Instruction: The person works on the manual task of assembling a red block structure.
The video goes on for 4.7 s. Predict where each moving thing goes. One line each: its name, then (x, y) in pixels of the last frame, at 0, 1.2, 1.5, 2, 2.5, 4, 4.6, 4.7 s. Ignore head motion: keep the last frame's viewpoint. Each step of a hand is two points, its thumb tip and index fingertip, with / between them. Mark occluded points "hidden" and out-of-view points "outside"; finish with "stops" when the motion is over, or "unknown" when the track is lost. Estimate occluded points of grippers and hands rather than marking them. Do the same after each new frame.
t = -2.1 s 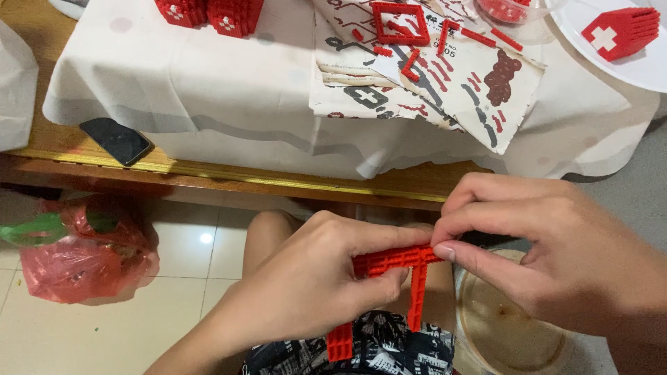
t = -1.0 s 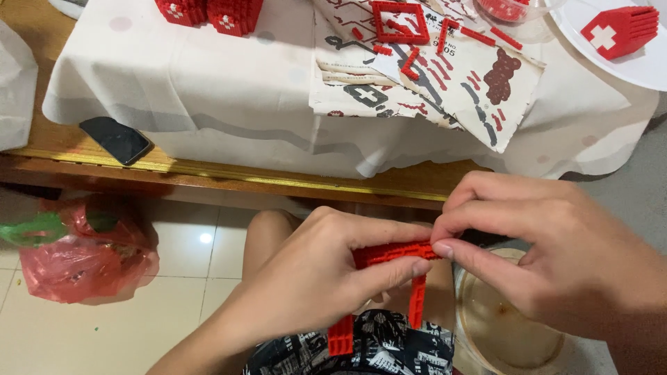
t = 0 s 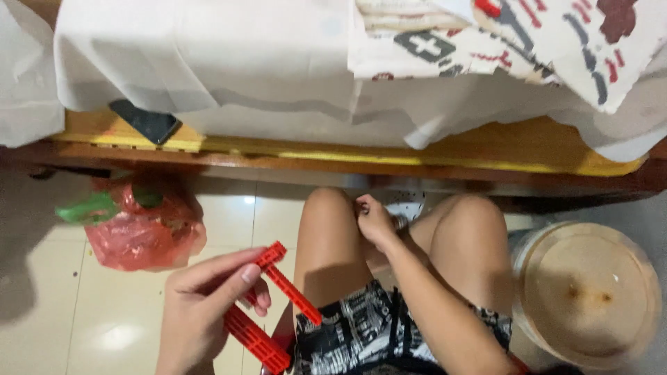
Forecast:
red block frame assembly: (263, 292) (336, 315) (337, 277) (358, 280) (381, 284) outside outside outside
left hand: (256, 268)/(266, 249) (332, 303)/(340, 286) (325, 275)/(331, 261) unknown
right hand: (358, 205)/(354, 204) (372, 148)/(382, 153) (380, 148)/(377, 153) outside (569, 198)/(554, 182) outside outside outside

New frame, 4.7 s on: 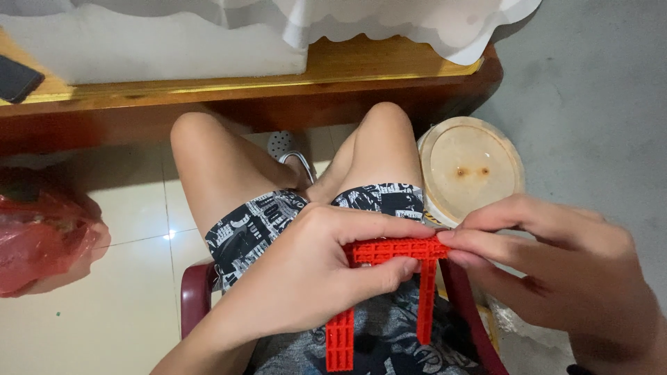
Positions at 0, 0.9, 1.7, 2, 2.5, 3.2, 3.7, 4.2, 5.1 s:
red block frame assembly: (384, 265) (389, 265) (392, 264) (393, 264) (391, 262) (451, 256) (474, 292) (424, 231) (460, 264)
left hand: (410, 265)/(434, 231) (416, 266)/(440, 232) (415, 264)/(442, 231) (411, 264)/(442, 232) (434, 263)/(445, 234) (446, 277)/(454, 251) (469, 319)/(491, 299) (440, 235)/(442, 216) (461, 282)/(463, 255)
right hand: (456, 255)/(449, 239) (457, 255)/(447, 242) (458, 254)/(448, 241) (459, 253)/(447, 238) (462, 259)/(450, 244) (464, 274)/(456, 247) (464, 304)/(462, 275) (450, 242)/(446, 212) (458, 285)/(463, 257)

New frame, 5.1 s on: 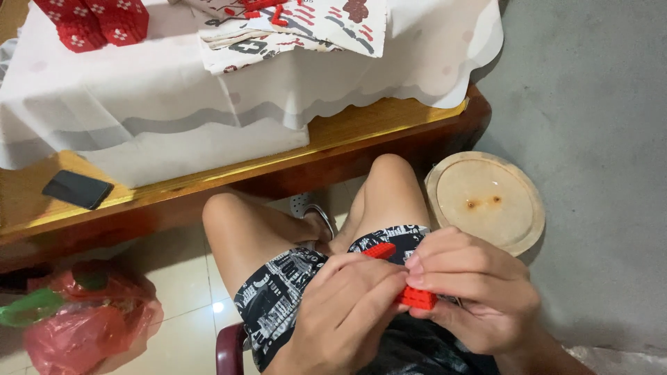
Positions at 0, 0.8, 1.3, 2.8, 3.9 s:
red block frame assembly: (406, 288) (425, 283) (416, 274) (402, 240) (404, 215)
left hand: (402, 301)/(407, 279) (412, 289)/(409, 271) (407, 284)/(408, 270) (385, 254)/(396, 232) (358, 231)/(369, 223)
right hand: (411, 306)/(413, 282) (435, 291)/(424, 268) (422, 280)/(411, 263) (424, 213)/(422, 260) (413, 205)/(387, 220)

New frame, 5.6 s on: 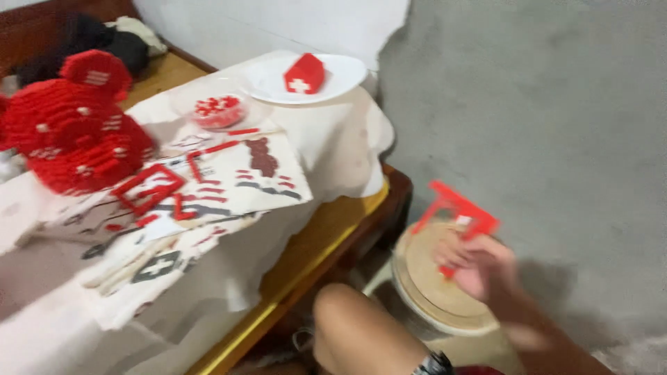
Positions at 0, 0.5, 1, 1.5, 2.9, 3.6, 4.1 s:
red block frame assembly: (461, 217) (440, 198) (355, 174) (331, 152) (418, 331) (401, 293) (369, 314)
small L-shaped red block piece: (179, 207) (179, 207) (179, 207) (187, 214) outside (171, 339) (116, 264)
right hand: (466, 250)/(473, 251) (398, 237)/(408, 251) (350, 167)/(347, 206) (349, 150)/(325, 161) (409, 290)/(351, 331) (394, 257)/(337, 286) (360, 288)/(327, 315)

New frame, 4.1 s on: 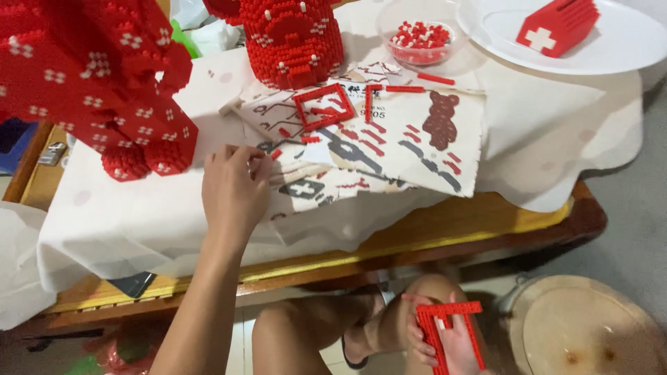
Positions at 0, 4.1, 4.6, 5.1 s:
red block frame assembly: (446, 325) (437, 301) stops
small L-shaped red block piece: (269, 159) hidden (322, 74) (331, 74)
left hand: (262, 158)/(262, 159) (296, 101)/(305, 93) (316, 79)/(323, 79) (318, 73)/(330, 72)
right hand: (452, 296)/(404, 295) (441, 275)/(396, 280) unknown

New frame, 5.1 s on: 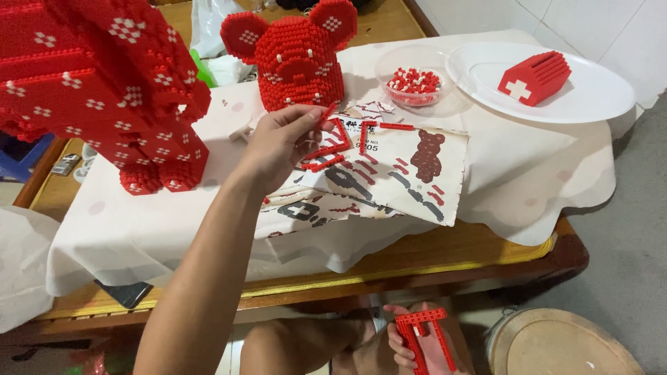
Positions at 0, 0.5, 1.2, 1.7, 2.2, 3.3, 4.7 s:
small L-shaped red block piece: (327, 115) (316, 112) (289, 155) (271, 183) (272, 175) (264, 178) (264, 178)
left hand: (316, 113)/(326, 113) (309, 112)/(313, 113) (282, 124)/(290, 117) (261, 187)/(255, 181) (260, 179)/(258, 184) (241, 172)/(250, 173) (245, 180)/(249, 170)

